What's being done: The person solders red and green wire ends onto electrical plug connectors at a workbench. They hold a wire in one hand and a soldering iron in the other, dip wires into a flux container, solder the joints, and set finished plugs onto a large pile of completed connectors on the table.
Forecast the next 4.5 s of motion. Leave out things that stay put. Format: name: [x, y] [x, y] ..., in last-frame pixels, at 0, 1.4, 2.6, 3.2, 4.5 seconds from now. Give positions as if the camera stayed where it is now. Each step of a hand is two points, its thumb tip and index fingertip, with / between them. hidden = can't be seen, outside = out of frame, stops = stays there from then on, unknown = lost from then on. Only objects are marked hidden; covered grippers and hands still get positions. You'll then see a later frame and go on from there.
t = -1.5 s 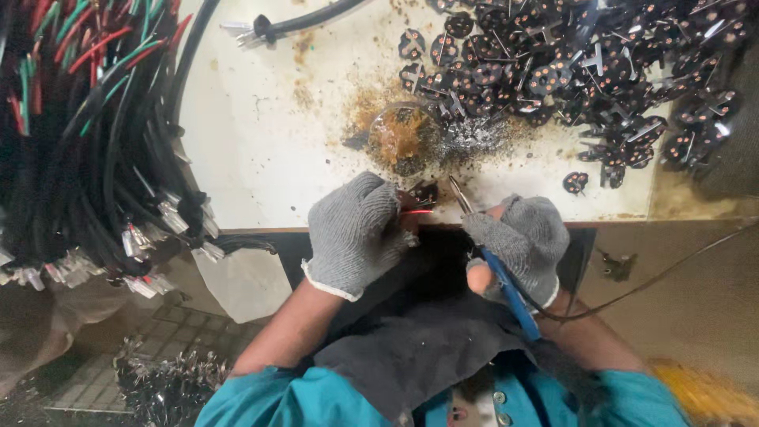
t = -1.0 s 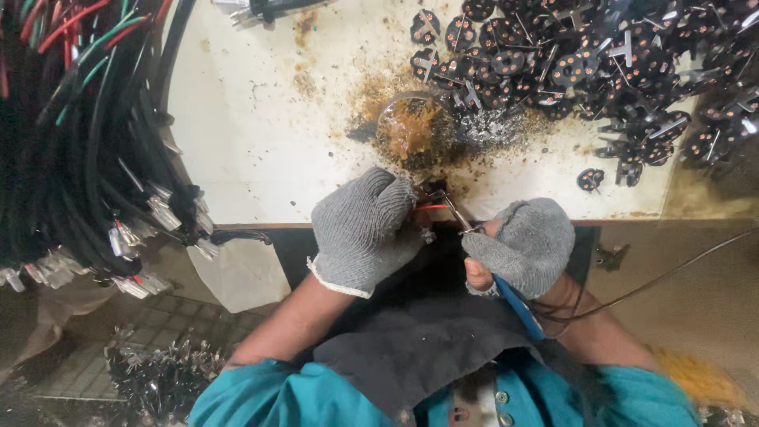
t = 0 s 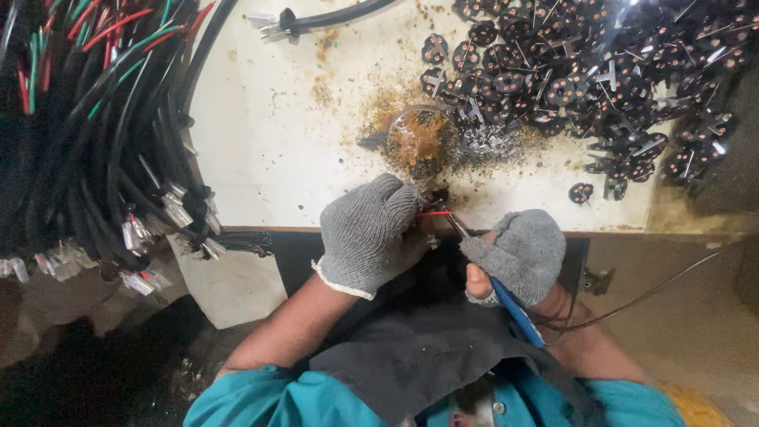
blue-handled soldering iron: [493, 280] [521, 227] [517, 233] [509, 244] [514, 236]
black cable with red and green wires: [429, 213] [434, 213] [434, 229] [426, 237] [435, 240]
left hand: [428, 226]/[417, 207] [426, 227]/[418, 204] [432, 242]/[435, 228] [429, 239]/[422, 233] [440, 244]/[425, 239]
right hand: [497, 245]/[495, 269] [459, 222]/[459, 203] [450, 233]/[456, 227] [436, 261]/[448, 233] [446, 247]/[459, 238]

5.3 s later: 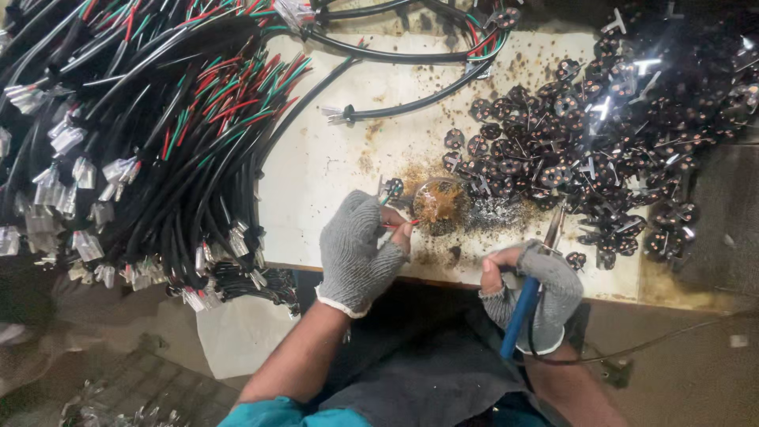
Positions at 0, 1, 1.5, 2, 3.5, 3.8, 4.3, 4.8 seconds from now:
blue-handled soldering iron: [531, 282] [526, 289] [531, 299] [498, 301] [485, 289] [497, 321] [482, 338] [483, 336]
black cable with red and green wires: [394, 224] [392, 274] [435, 304] [436, 332] [439, 261] stops
round black plug connector: [393, 187] [415, 228] [464, 275] [459, 295] [448, 261] stops
left hand: [408, 226]/[395, 227] [416, 267]/[401, 268] [443, 319]/[433, 318] [430, 340]/[427, 324] [434, 270]/[428, 263] [437, 264]/[430, 259] [440, 267]/[431, 264] [443, 266]/[432, 262]
right hand: [486, 259]/[504, 260] [474, 265]/[494, 276] [465, 294]/[484, 272] [461, 285]/[474, 288] [447, 275]/[454, 262] [462, 325]/[472, 276] [471, 339]/[474, 334] [472, 327]/[465, 326]

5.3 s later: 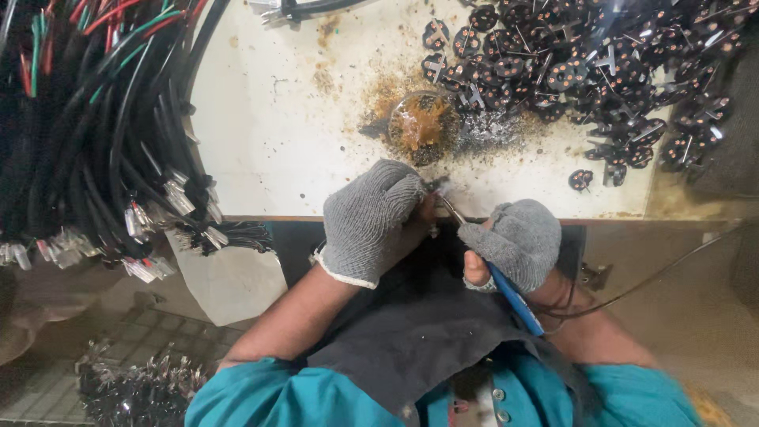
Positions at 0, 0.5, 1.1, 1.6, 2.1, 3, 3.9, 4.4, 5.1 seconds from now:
blue-handled soldering iron: [489, 266] [475, 265] [566, 255] [612, 220] [543, 212] [492, 220] [510, 223] [490, 199] [497, 214]
black cable with red and green wires: [427, 196] [425, 197] [426, 194] [426, 194] [427, 195] [430, 194] [434, 192] outside outside
round black plug connector: [438, 186] [437, 186] [438, 185] [437, 186] [438, 186] [439, 185] [455, 198] hidden hidden
round black plug connector: [580, 179] [580, 179] [580, 179] [562, 180] [483, 188] [467, 180] [469, 180] [451, 178] [450, 182]
left hand: [431, 199]/[417, 200] [430, 203]/[416, 202] [429, 194]/[416, 195] [429, 193]/[417, 194] [428, 197]/[417, 197] [427, 199]/[415, 196] [430, 214]/[424, 198] [492, 74]/outside [165, 139]/[134, 124]
right hand: [465, 249]/[459, 232] [458, 239]/[472, 262] [561, 233]/[556, 232] [562, 187]/[571, 182] [489, 194]/[498, 186] [464, 190]/[468, 187] [446, 212]/[459, 190] [479, 187]/[474, 169] [459, 188]/[468, 187]

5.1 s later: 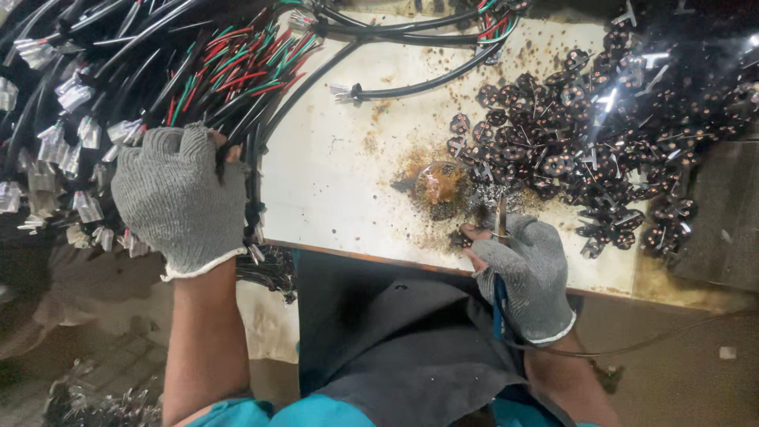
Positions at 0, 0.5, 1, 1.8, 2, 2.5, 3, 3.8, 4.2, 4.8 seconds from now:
blue-handled soldering iron: [499, 273] [498, 267] [569, 327] [527, 306] [528, 310] [528, 315] [518, 296] [538, 302] [527, 295] [540, 289]
black cable with red and green wires: [222, 154] [192, 307] [441, 296] [450, 293] [450, 297] [445, 311] [444, 323] [441, 290] [444, 291] [449, 290]
left hand: [235, 171]/[217, 156] [187, 294]/[183, 298] [404, 306]/[408, 296] [440, 292]/[436, 293] [439, 294]/[432, 300] [428, 312]/[424, 311] [429, 335]/[445, 317] [451, 299]/[445, 289] [436, 296]/[445, 286] [445, 296]/[447, 280]
right hand: [468, 247]/[475, 245] [466, 247]/[473, 238] [485, 297]/[488, 287] [459, 288]/[459, 280] [463, 293]/[464, 287] [457, 314]/[466, 307] [467, 318]/[502, 252] [465, 303]/[478, 293] [464, 293]/[478, 287] [480, 285]/[485, 280]

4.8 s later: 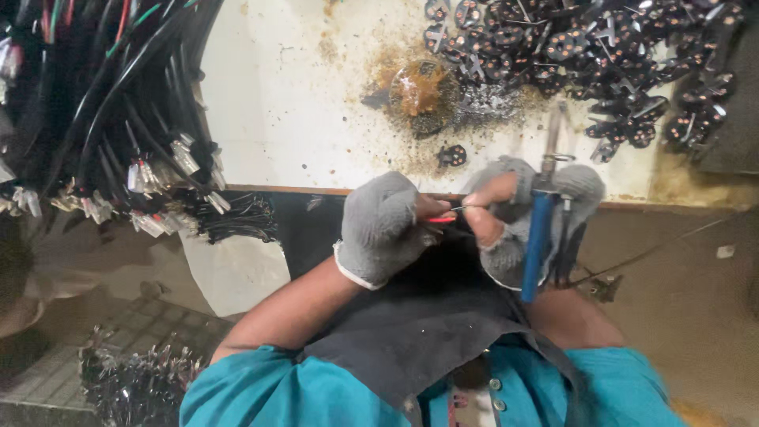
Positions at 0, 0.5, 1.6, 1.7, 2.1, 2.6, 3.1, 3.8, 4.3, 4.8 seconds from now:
blue-handled soldering iron: [543, 204] [541, 178] [507, 222] [503, 222] [502, 238] [495, 263] [491, 254] [501, 249] [482, 257] [505, 244]
black cable with red and green wires: [441, 217] [380, 139] [421, 197] [422, 198] [426, 198] [429, 196] [434, 195] [433, 192] [430, 195] [430, 187]
left hand: [438, 224]/[438, 206] [391, 138]/[376, 140] [419, 206]/[426, 187] [418, 206]/[427, 188] [420, 207]/[422, 187] [427, 198]/[418, 187] [429, 200]/[421, 183] [430, 199]/[416, 181] [428, 203]/[416, 185] [427, 193]/[416, 181]
right hand: [475, 208]/[481, 202] [479, 157]/[499, 159] [465, 256]/[487, 192] [461, 249]/[483, 188] [466, 239]/[477, 211] [469, 250]/[477, 240] [472, 246]/[465, 236] [474, 240]/[479, 228] [472, 249]/[482, 252] [477, 230]/[483, 219]

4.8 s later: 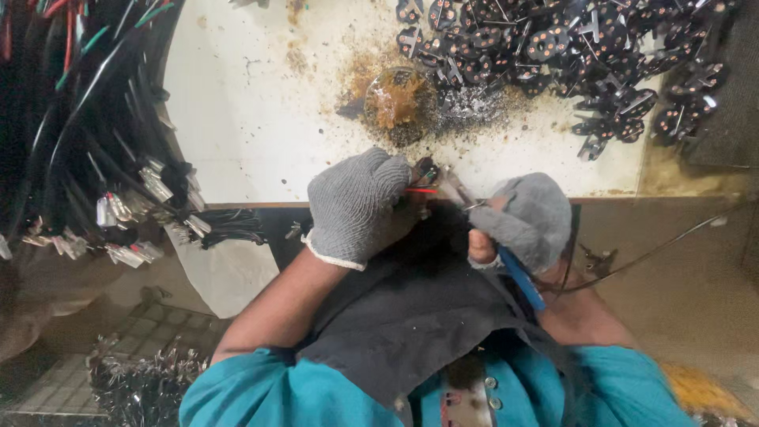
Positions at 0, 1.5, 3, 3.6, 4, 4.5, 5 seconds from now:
blue-handled soldering iron: [496, 243] [507, 193] [512, 209] [529, 182] [525, 189] [520, 189] [511, 201]
round black plug connector: [425, 170] [439, 188] [423, 165] [325, 46] [339, 42] [336, 46] [370, 122]
black cable with red and green wires: [417, 190] [418, 201] [415, 215] [327, 108] [339, 101] [335, 104] [355, 200]
left hand: [415, 196]/[403, 185] [428, 208]/[419, 196] [431, 219]/[422, 214] [353, 109]/[339, 110] [360, 106]/[346, 104] [362, 109]/[345, 107] [380, 184]/[367, 187]
right hand: [467, 230]/[473, 219] [433, 199]/[451, 192] [443, 218]/[448, 213] [466, 169]/[478, 166] [461, 170]/[470, 167] [460, 175]/[471, 170] [454, 180]/[476, 171]

